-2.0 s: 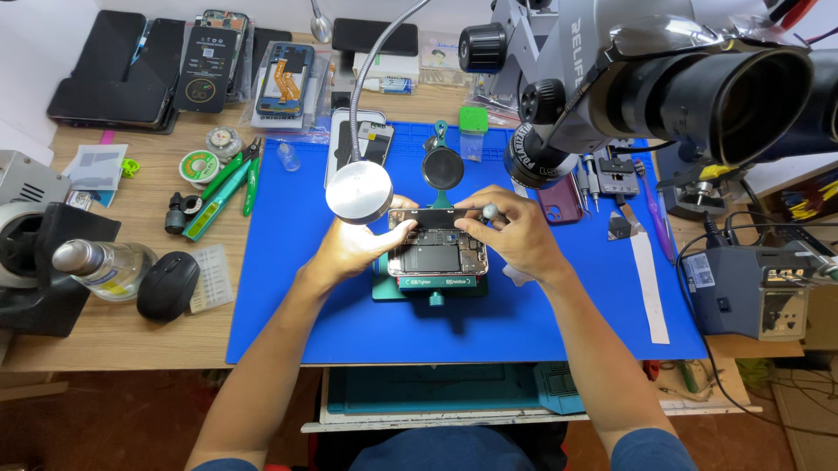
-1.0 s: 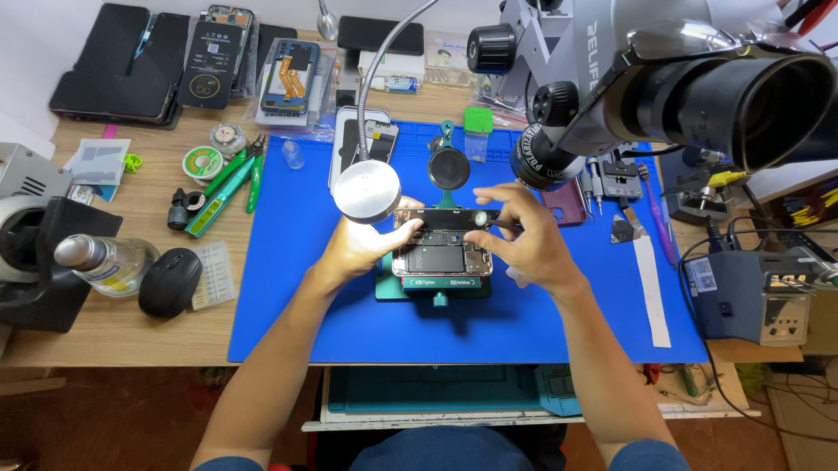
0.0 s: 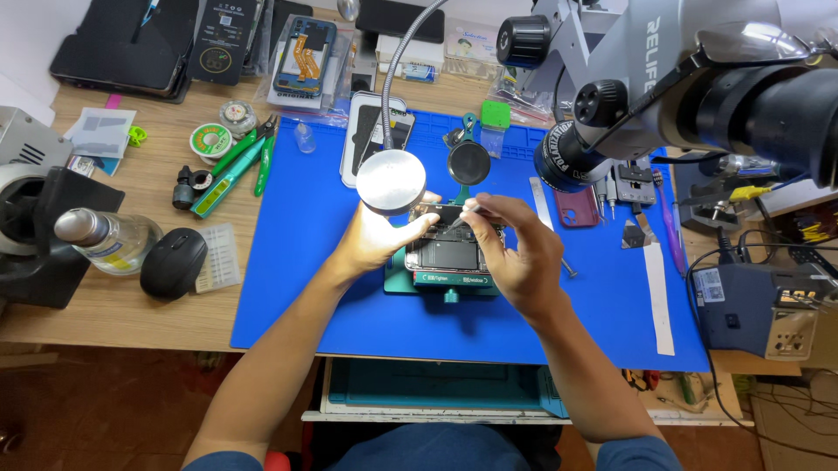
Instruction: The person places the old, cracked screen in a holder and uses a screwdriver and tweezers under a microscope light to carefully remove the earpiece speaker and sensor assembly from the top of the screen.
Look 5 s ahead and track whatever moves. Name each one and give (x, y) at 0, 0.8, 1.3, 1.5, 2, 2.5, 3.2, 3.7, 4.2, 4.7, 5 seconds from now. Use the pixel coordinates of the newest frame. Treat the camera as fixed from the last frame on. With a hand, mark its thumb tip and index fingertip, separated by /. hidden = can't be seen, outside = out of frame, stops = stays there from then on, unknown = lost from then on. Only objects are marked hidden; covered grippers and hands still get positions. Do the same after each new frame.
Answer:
silver precision screwdriver: (462, 216) (460, 213) (461, 215) (460, 213) (457, 214) (459, 211) (462, 213) (464, 215) (473, 214) (485, 217) (485, 217)
left hand: (437, 228)/(435, 202) (437, 228)/(434, 201) (436, 227)/(434, 199) (437, 228)/(434, 201) (437, 230)/(433, 202) (432, 229)/(430, 203) (413, 226)/(428, 229) (427, 231)/(447, 223) (430, 236)/(440, 227) (445, 246)/(444, 232) (446, 238)/(449, 232)
right hand: (471, 224)/(484, 205) (465, 214)/(477, 199) (464, 214)/(476, 204) (468, 209)/(467, 199) (460, 209)/(464, 199) (466, 207)/(462, 184) (462, 214)/(463, 192) (473, 215)/(473, 188) (479, 217)/(487, 196) (502, 219)/(522, 195) (511, 220)/(530, 196)

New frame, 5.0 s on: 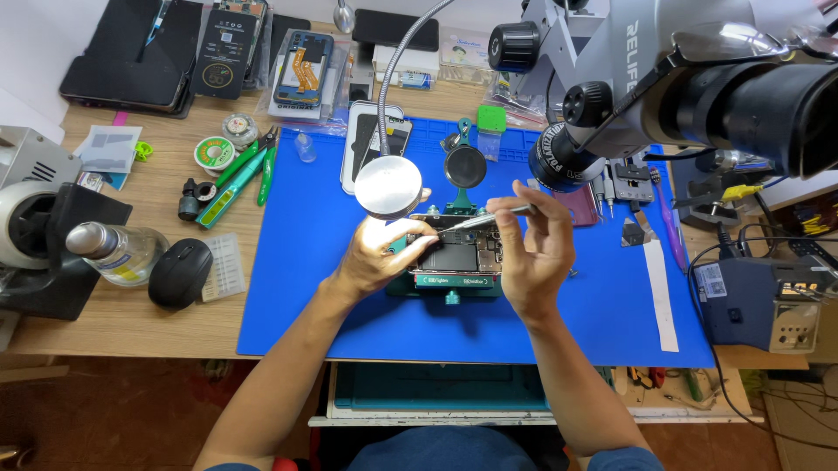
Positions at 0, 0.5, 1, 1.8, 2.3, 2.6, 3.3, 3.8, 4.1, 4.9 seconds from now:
silver precision screwdriver: (482, 220) (507, 229) (506, 226) (508, 227) (511, 226) (515, 224) (540, 252) (468, 256) (463, 255) (450, 251)
tiny screw: (437, 234) hidden hidden hidden (335, 223) stops
black phone screen panel: (452, 220) (453, 222) (448, 219) (450, 217) (449, 213) (453, 214) (473, 211) (466, 214) stops
left hand: (445, 241)/(447, 235) (427, 247)/(428, 242) (334, 237)/(334, 236) (332, 237)/(338, 235) (324, 230)/(328, 229) (353, 231)/(357, 218) (428, 221)/(439, 225) (428, 224)/(422, 209) (430, 226)/(418, 204) (426, 227)/(414, 207)
right hand: (507, 222)/(525, 198) (483, 229)/(491, 223) (483, 226)/(489, 222) (486, 225)/(490, 218) (488, 222)/(489, 214) (492, 219)/(491, 208) (511, 251)/(509, 241) (470, 259)/(460, 244) (462, 257)/(463, 247) (450, 252)/(457, 250)

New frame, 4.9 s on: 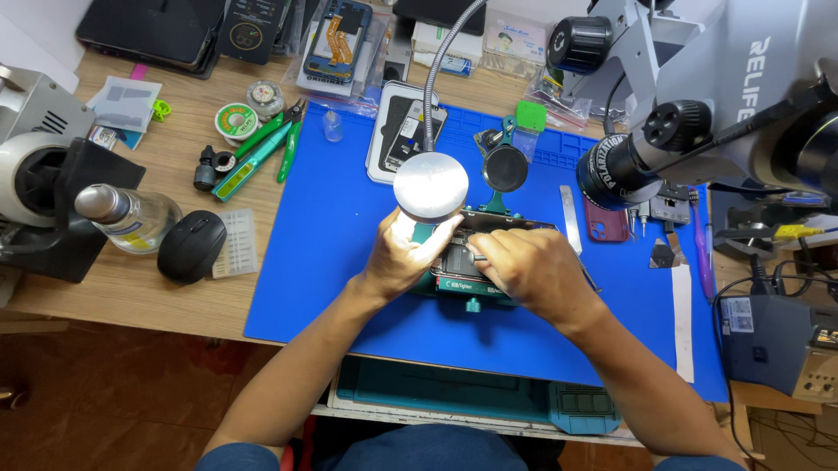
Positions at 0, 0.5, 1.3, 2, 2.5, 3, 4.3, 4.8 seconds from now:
silver precision screwdriver: (478, 256) (477, 260) (572, 245) (578, 249) (576, 253) (577, 253) (580, 251) (581, 239)
left hand: (456, 229)/(446, 207) (456, 230)/(445, 206) (444, 247)/(434, 242) (473, 252)/(466, 249) (473, 252)/(467, 251) (471, 255)/(468, 251) (468, 249)/(468, 243) (463, 247)/(465, 239)
right hand: (478, 258)/(485, 257) (478, 256)/(487, 262) (551, 232)/(545, 228) (556, 237)/(549, 238) (554, 239)/(548, 237) (553, 242)/(552, 231) (555, 242)/(560, 232) (563, 226)/(553, 281)

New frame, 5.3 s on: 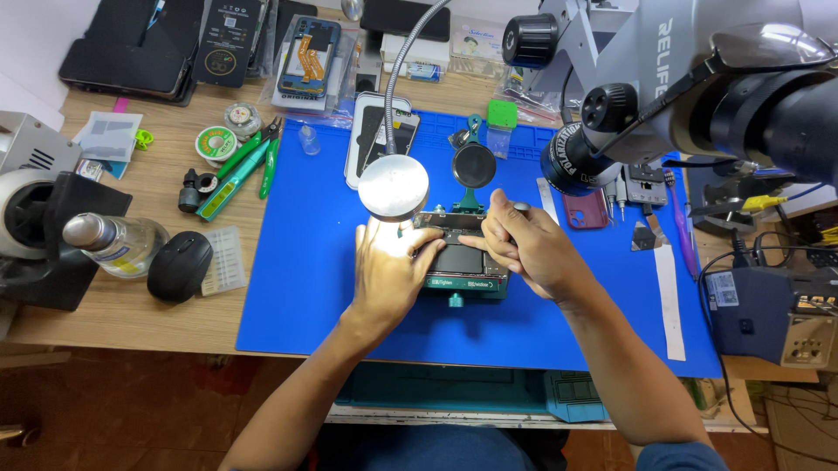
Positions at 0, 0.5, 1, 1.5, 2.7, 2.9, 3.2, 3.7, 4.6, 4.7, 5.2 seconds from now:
silver precision screwdriver: (520, 209) (527, 205) (532, 210) (532, 209) (540, 209) (541, 209) (534, 215) (481, 252) (491, 248) (492, 249) (483, 248)
left hand: (445, 248)/(441, 244) (446, 245)/(441, 243) (445, 247)/(440, 245) (443, 248)/(439, 246) (420, 251)/(421, 245) (417, 248)/(416, 235) (412, 243)/(410, 231) (432, 255)/(429, 244) (449, 243)/(444, 243) stops
right hand: (497, 199)/(502, 250) (504, 194)/(510, 242) (507, 198)/(512, 246) (509, 197)/(516, 244) (517, 197)/(523, 245) (518, 198)/(523, 245) (506, 209)/(500, 251) (466, 254)/(458, 240) (478, 246)/(473, 243) (478, 246)/(473, 245) (471, 247)/(470, 246)

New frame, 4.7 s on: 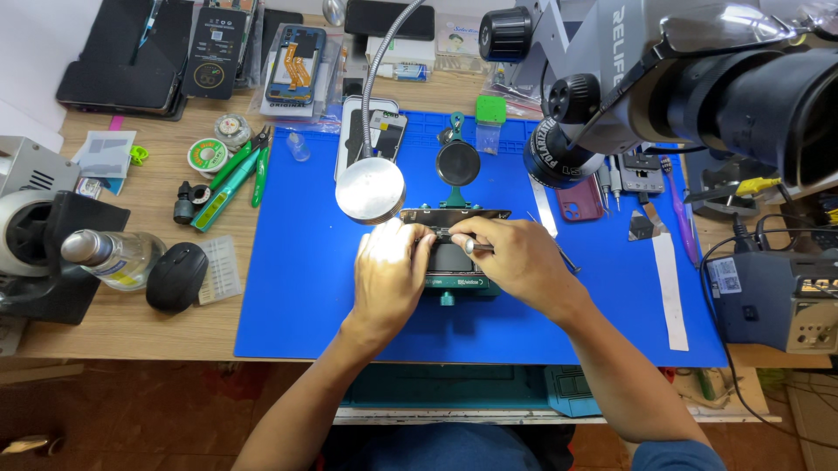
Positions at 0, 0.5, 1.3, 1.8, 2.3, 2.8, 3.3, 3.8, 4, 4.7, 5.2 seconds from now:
small metal connector bracket: hidden hidden hidden hidden hidden hidden (438, 238) (438, 237) (438, 242) (321, 236) (321, 238)
left hand: (433, 242)/(429, 244) (436, 247)/(430, 246) (426, 243)/(424, 242) (431, 249)/(430, 246) (431, 250)/(431, 247) (433, 247)/(432, 244) (434, 253)/(432, 247) (434, 250)/(434, 246) (425, 257)/(427, 251) (320, 254)/(317, 252) (365, 264)/(369, 255)

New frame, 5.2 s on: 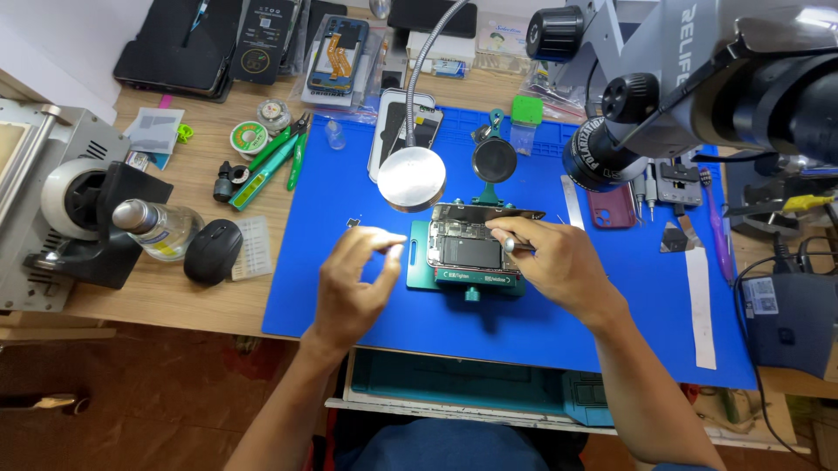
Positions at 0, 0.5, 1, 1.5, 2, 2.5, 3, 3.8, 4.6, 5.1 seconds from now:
silver precision screwdriver: (517, 245) (527, 249) (617, 253) (612, 260) (607, 268) (607, 268) (607, 268) (607, 268) (607, 268) hidden
left hand: (397, 253)/(403, 244) (444, 241)/(455, 216) (435, 248)/(449, 217) (459, 281)/(448, 218) (462, 287)/(447, 221) stops
right hand: (499, 241)/(490, 237) (510, 244)/(501, 239) (608, 256)/(611, 250) (588, 227)/(570, 286) (485, 219)/(503, 269) (457, 219)/(493, 269) (474, 201)/(491, 260) (472, 214)/(491, 274) (480, 201)/(490, 258) (541, 236)/(534, 275)

